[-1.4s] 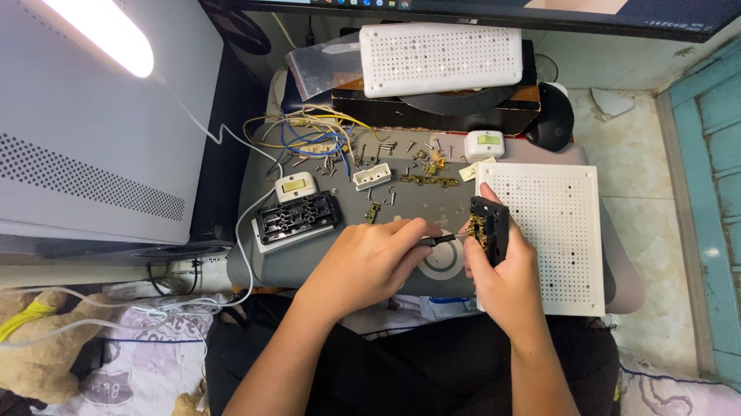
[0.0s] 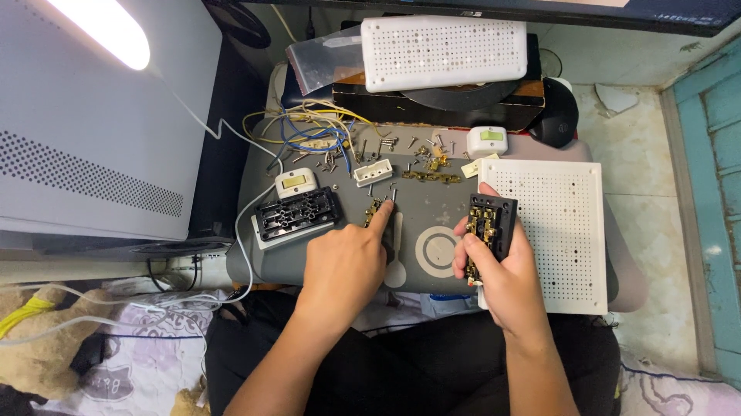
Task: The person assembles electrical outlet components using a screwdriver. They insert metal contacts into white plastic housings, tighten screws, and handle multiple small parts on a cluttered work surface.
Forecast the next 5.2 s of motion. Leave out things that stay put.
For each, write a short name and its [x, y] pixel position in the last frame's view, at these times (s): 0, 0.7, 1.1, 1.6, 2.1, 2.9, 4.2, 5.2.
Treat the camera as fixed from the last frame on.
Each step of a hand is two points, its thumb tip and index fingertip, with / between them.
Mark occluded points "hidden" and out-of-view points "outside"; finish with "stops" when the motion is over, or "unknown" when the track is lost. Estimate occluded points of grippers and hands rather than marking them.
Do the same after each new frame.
small black screwdriver: hidden [456, 258] [455, 257] [455, 255] [455, 255] [436, 258] stops
left hand: [369, 249]/[383, 207] [440, 259]/[438, 258] [435, 260]/[435, 257] [432, 258]/[435, 255] [436, 252]/[438, 253] [433, 267]/[430, 260] [434, 279]/[417, 255] [429, 264]/[418, 254]
right hand: [468, 238]/[480, 188] [500, 225]/[476, 189] [500, 227]/[478, 187] [500, 229]/[483, 187] [500, 228]/[483, 190] [495, 233]/[488, 186] stops

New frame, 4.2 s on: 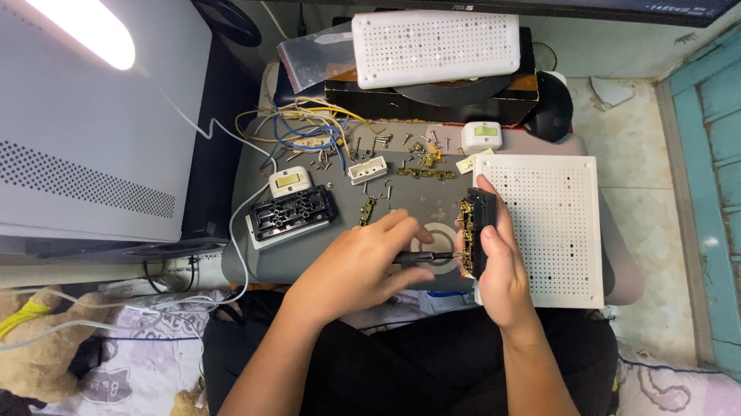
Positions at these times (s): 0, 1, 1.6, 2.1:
left hand: [431, 276]/[414, 252] [425, 262]/[414, 251] [413, 247]/[412, 242] [364, 243]/[372, 225]

